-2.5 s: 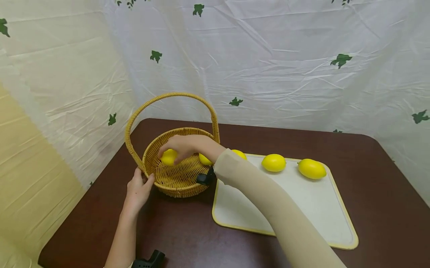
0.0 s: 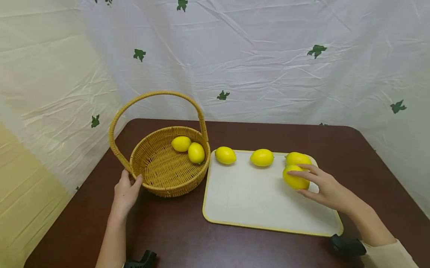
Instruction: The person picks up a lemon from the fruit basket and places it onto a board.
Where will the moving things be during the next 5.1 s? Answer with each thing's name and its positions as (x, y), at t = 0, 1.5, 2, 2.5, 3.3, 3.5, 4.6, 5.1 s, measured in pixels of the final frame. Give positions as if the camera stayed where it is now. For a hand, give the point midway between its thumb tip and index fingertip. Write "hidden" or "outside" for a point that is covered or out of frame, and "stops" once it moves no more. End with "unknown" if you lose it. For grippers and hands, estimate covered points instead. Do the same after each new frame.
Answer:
yellow lemon: (296, 177) (298, 186) stops
right hand: (299, 183) (302, 192) (304, 191) (304, 188) (296, 173) (283, 166) (203, 137) (180, 135)

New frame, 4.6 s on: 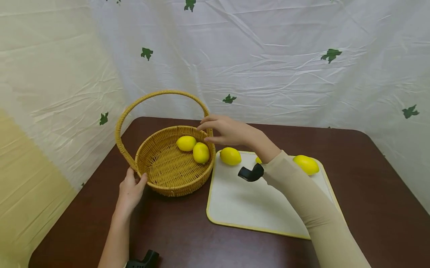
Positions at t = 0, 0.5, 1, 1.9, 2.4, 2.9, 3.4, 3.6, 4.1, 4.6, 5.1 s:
yellow lemon: (186, 143) (186, 143) (186, 143) (185, 144) (185, 145) (185, 146) (178, 144) (175, 141) (177, 141) (191, 144) (222, 146)
right hand: (209, 137) (185, 135) (185, 139) (190, 145) (190, 146) (189, 147) (182, 145) (180, 144) (184, 145) (197, 148) (227, 150)

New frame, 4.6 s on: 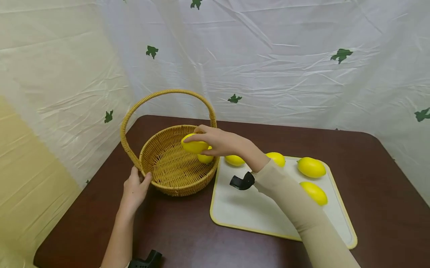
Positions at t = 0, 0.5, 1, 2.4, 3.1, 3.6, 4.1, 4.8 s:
yellow lemon: (195, 144) (227, 147) (255, 165) (275, 189) stops
right hand: (202, 148) (232, 151) (259, 170) (277, 190) stops

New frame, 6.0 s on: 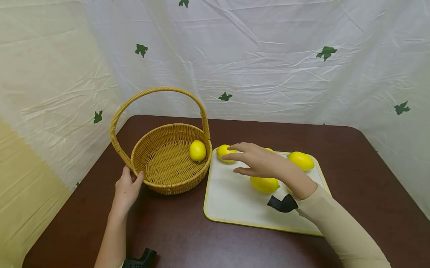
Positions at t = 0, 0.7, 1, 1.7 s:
right hand: (236, 165) (200, 146) (187, 143) (181, 137)

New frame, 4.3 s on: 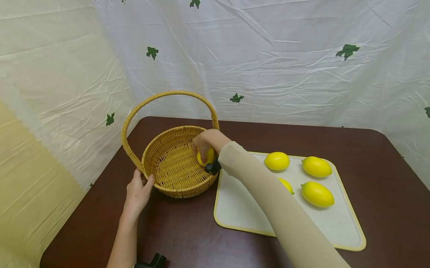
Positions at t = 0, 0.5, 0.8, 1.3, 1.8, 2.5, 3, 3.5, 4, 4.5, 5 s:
yellow lemon: (206, 155) (198, 153) (193, 152) (201, 148) (227, 150) (247, 167) (245, 181) (242, 186) (242, 185) (248, 185) (248, 185)
right hand: (208, 160) (199, 157) (195, 156) (204, 152) (229, 154) (250, 172) (247, 184) (246, 187) stops

